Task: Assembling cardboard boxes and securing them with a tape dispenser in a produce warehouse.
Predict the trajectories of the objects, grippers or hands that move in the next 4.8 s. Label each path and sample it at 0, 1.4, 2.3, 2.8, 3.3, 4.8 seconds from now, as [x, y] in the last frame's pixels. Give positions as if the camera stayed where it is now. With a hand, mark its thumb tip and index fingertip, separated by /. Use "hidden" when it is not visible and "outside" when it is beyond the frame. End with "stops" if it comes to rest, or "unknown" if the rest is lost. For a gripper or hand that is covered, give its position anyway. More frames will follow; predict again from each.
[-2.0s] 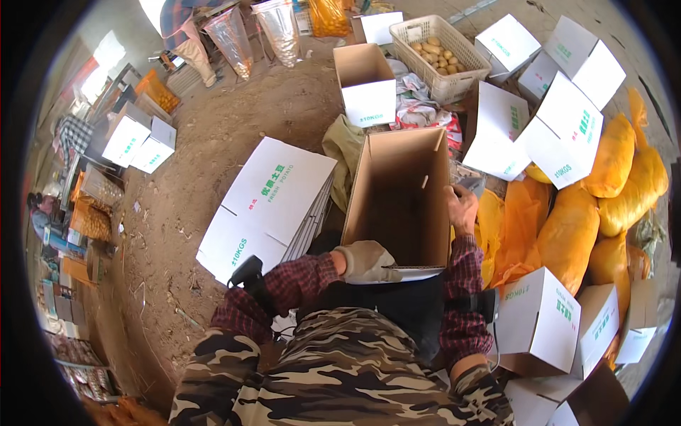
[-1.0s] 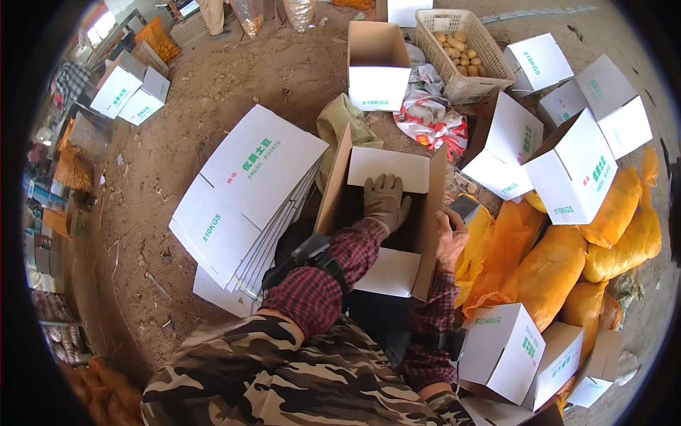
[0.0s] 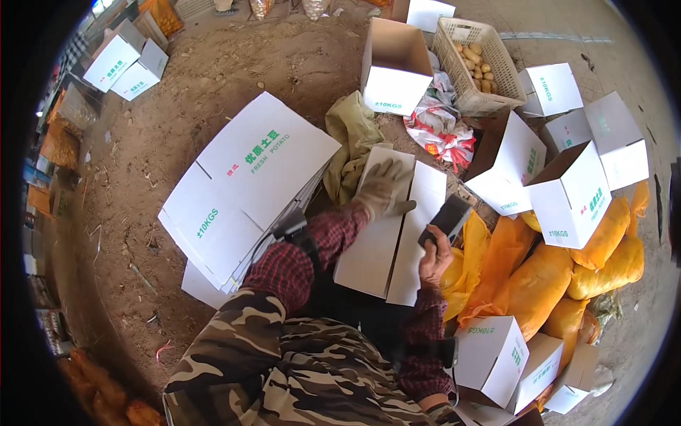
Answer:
handheld tape dispenser: [447, 222] [403, 260] [388, 244] [389, 336] [379, 337] [390, 285]
white cardboard potato box: [392, 226] [384, 244] [374, 246] [383, 245] [385, 237] [87, 164]
left hand: [413, 207]/[409, 168] [389, 225]/[396, 218] [351, 160]/[349, 157] [390, 174]/[382, 165] [399, 173]/[392, 168] [225, 257]/[214, 260]
right hand: [432, 241]/[430, 227] [404, 288]/[400, 284] [399, 264]/[392, 260] [401, 356]/[391, 354] [383, 331]/[386, 325] [398, 281]/[388, 270]

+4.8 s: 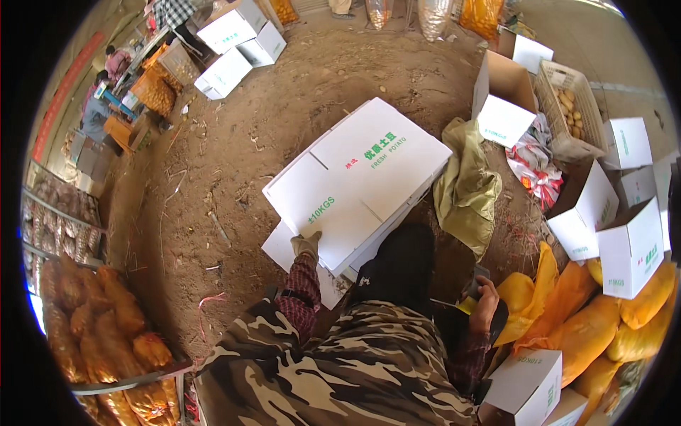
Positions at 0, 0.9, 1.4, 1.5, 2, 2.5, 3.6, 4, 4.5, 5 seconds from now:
handheld tape dispenser: [473, 290] [511, 280] [531, 266] [516, 269] [485, 269] hidden [531, 267] [534, 274] [538, 272] [517, 250]
white cardboard potato box: [356, 179] [462, 179] [489, 243] [489, 242] [455, 247] [478, 218] [465, 240] [471, 249] [471, 258] [452, 247]
left hand: [317, 231]/[304, 231] [434, 240]/[444, 229] [452, 305]/[463, 332] [445, 311]/[441, 317] [486, 216]/[470, 196] [431, 254]/[434, 224] [446, 288]/[441, 272] [520, 192]/[514, 171] [499, 285]/[498, 260] [452, 265]/[447, 250]
right hand: [482, 287]/[475, 276] [521, 278]/[510, 267] [516, 265]/[512, 262] [490, 277]/[496, 267] [457, 288]/[462, 274] [521, 288]/[525, 276] [513, 275]/[511, 267] [510, 276]/[513, 273] [513, 285]/[515, 278] [474, 267]/[489, 253]

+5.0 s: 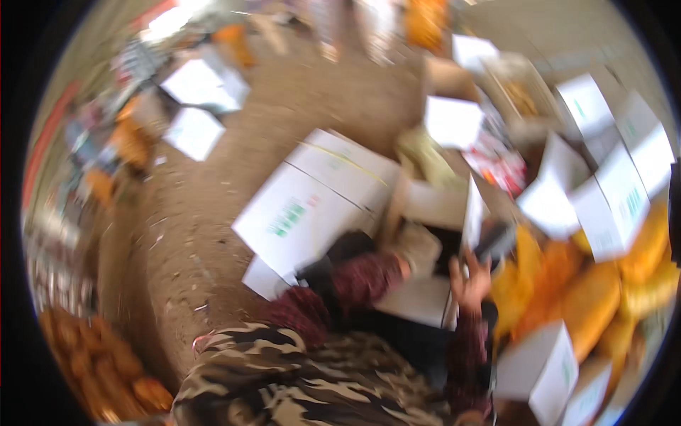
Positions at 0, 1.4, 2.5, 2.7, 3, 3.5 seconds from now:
handheld tape dispenser: [494, 242] [458, 269] [454, 289] [461, 291] [461, 294] [459, 297]
white cardboard potato box: [431, 250] [450, 273] [444, 268] stops
left hand: [431, 266]/[425, 253] [463, 224]/[454, 198] [431, 182]/[428, 185] [448, 165]/[446, 178] [465, 253]/[460, 270] [458, 268]/[457, 277]
right hand: [453, 264]/[467, 250] [471, 289]/[468, 274] [460, 308]/[455, 303] [468, 310]/[463, 307] [465, 315]/[461, 312] [465, 319]/[461, 314]

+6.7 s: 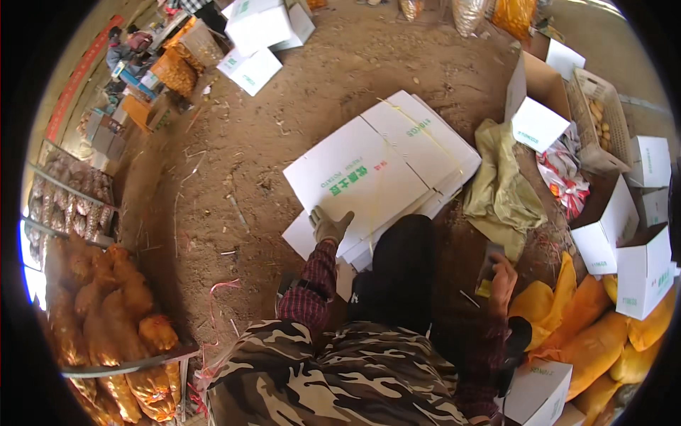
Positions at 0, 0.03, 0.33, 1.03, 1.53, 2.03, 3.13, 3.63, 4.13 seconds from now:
handheld tape dispenser: [491, 269] [489, 275] [488, 319] [509, 294] [526, 269] [593, 311] [574, 296] [575, 313] [571, 312]
white cardboard potato box: [375, 168] [370, 169] [379, 175] [543, 278] [516, 268] [568, 298] [524, 282] [541, 309] [529, 302]
left hand: [347, 210]/[311, 200] [347, 219]/[311, 210] [331, 218]/[324, 220] [456, 318]/[466, 295] [545, 230]/[535, 217] [513, 242]/[529, 218] [471, 298]/[474, 283] [557, 261]/[548, 254] [547, 223]/[537, 223]
right hand: [498, 259]/[490, 249] [497, 272]/[490, 261] [497, 320]/[492, 308] [540, 310]/[533, 300] [507, 273]/[510, 261] [572, 309]/[581, 301] [556, 291]/[561, 284] [561, 311]/[561, 305] [546, 311]/[556, 302]

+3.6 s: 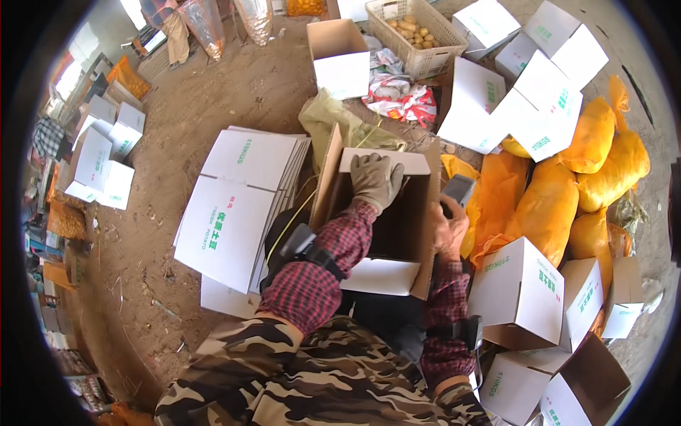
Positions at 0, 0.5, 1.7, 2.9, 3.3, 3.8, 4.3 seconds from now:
handheld tape dispenser: [456, 193] [447, 196] [423, 206] [390, 189] [376, 221] [373, 230] [367, 215]
white cardboard potato box: [378, 218] [373, 220] [369, 219] [365, 227] [364, 222] [356, 217] [366, 219]
left hand: [401, 167]/[389, 168] [373, 145]/[367, 152] [332, 264]/[342, 233] [355, 170]/[338, 150] [351, 159]/[341, 144] [362, 195]/[369, 204] [346, 126]/[341, 130]
right hand: [436, 203]/[437, 198] [416, 215]/[424, 200] [394, 228]/[395, 209] [397, 208]/[393, 186] [386, 242]/[380, 229] [384, 253]/[380, 248] [382, 232]/[376, 223]

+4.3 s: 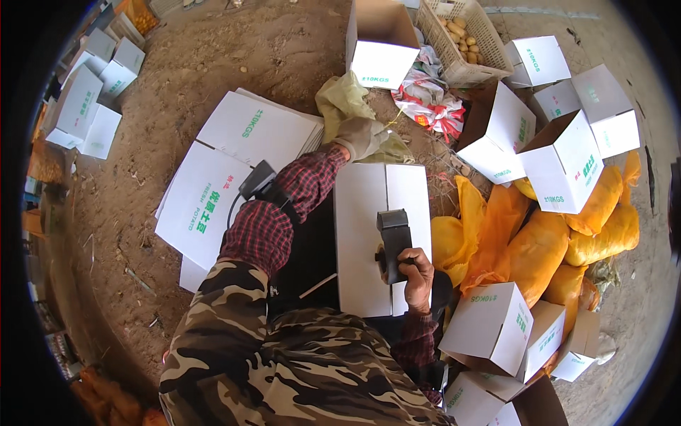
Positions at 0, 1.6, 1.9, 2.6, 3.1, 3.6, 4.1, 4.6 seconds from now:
handheld tape dispenser: [393, 245] [383, 330] [368, 300] [391, 268] [389, 258] [432, 245] [435, 252] [470, 232]
white cardboard potato box: [382, 237] [395, 235] [319, 175] [111, 117] stops
white cardboard potato box: [226, 176] [226, 176] [226, 176] [235, 180] [269, 161] [389, 207] [388, 209] [387, 229]
left hand: [386, 133]/[377, 134] [381, 154]/[379, 155] [227, 133]/[201, 118] [209, 244]/[201, 254] [278, 231]/[277, 219] [386, 207]/[371, 191] [381, 195]/[375, 160] [345, 294]/[338, 252]
right hand: [404, 266]/[401, 257] [399, 301]/[386, 297] [379, 254]/[362, 252] [401, 265]/[390, 253] [401, 260]/[393, 246] [419, 257]/[413, 244] [422, 274]/[420, 260] [444, 237]/[450, 226]

